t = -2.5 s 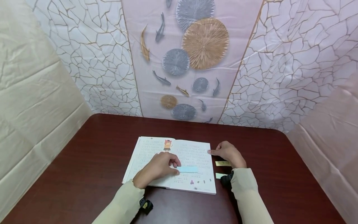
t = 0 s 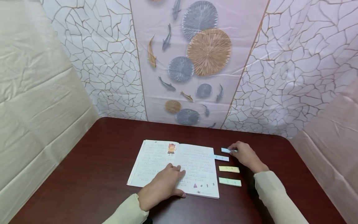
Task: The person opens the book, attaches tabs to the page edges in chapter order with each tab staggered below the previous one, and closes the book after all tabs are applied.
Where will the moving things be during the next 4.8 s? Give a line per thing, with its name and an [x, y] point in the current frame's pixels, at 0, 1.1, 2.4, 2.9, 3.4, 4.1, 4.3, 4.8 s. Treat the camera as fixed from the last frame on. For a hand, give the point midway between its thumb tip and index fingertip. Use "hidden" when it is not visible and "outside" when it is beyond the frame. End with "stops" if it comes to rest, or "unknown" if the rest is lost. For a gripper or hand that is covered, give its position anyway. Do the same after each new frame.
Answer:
single blue sticky tab: [221, 158] [215, 136] [138, 139] [137, 144] [137, 148] stops
left hand: [188, 184] [182, 182] [148, 161] [152, 158] [181, 169] stops
right hand: [232, 151] [204, 159] [178, 173] [176, 175] [179, 172] [192, 166] [202, 156] [206, 152]

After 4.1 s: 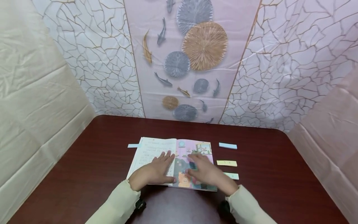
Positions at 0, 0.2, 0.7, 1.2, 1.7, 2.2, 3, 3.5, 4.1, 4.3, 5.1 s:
left hand: [179, 166] [179, 167] [179, 167] [180, 167] [182, 169] [183, 164] [153, 148] [143, 161] [175, 160] [178, 160] [181, 167]
right hand: [190, 161] [200, 152] [203, 147] [203, 140] [202, 150] [189, 156] [176, 169] [173, 174] [179, 171] [179, 171] [182, 166]

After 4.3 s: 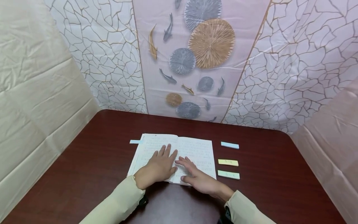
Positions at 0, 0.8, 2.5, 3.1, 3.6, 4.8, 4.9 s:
left hand: [180, 158] [183, 164] [179, 155] [169, 136] [148, 149] [175, 162] [175, 162]
right hand: [181, 168] [184, 164] [201, 147] [180, 163] [177, 167] stops

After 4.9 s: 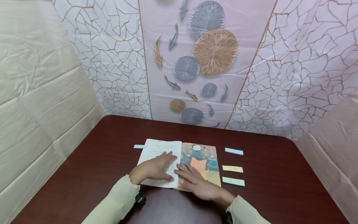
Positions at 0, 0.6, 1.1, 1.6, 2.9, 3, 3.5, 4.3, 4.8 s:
yellow sticky tab pad: [233, 169] [233, 169] [233, 169] [232, 169] [197, 171] [197, 171] [197, 172] [197, 172] [192, 172]
right hand: [181, 174] [202, 163] [233, 167] [235, 169] [200, 171] [200, 171] [199, 173] [200, 174] [197, 170]

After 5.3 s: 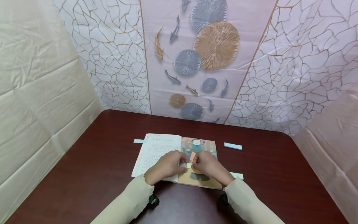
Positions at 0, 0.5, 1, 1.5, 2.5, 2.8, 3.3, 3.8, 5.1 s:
yellow sticky tab pad: [194, 167] [196, 169] [198, 167] [198, 167] [197, 166] [197, 166] [196, 167] [196, 166] [231, 152]
single yellow sticky tab: [191, 166] [193, 165] [215, 157] [220, 159] [219, 159] [221, 159] stops
right hand: [196, 166] [199, 165] [217, 156] [222, 158] [221, 160] [215, 156] [198, 169] [199, 168] [233, 153]

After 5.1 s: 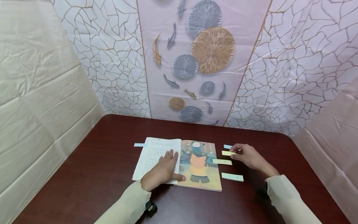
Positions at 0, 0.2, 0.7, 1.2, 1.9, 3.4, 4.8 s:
single yellow sticky tab: [223, 162] [223, 162] [223, 162] [223, 162] [223, 162] [209, 141] [137, 152]
right hand: [232, 154] [236, 156] [235, 156] [218, 146] [208, 149] [201, 148] [182, 159]

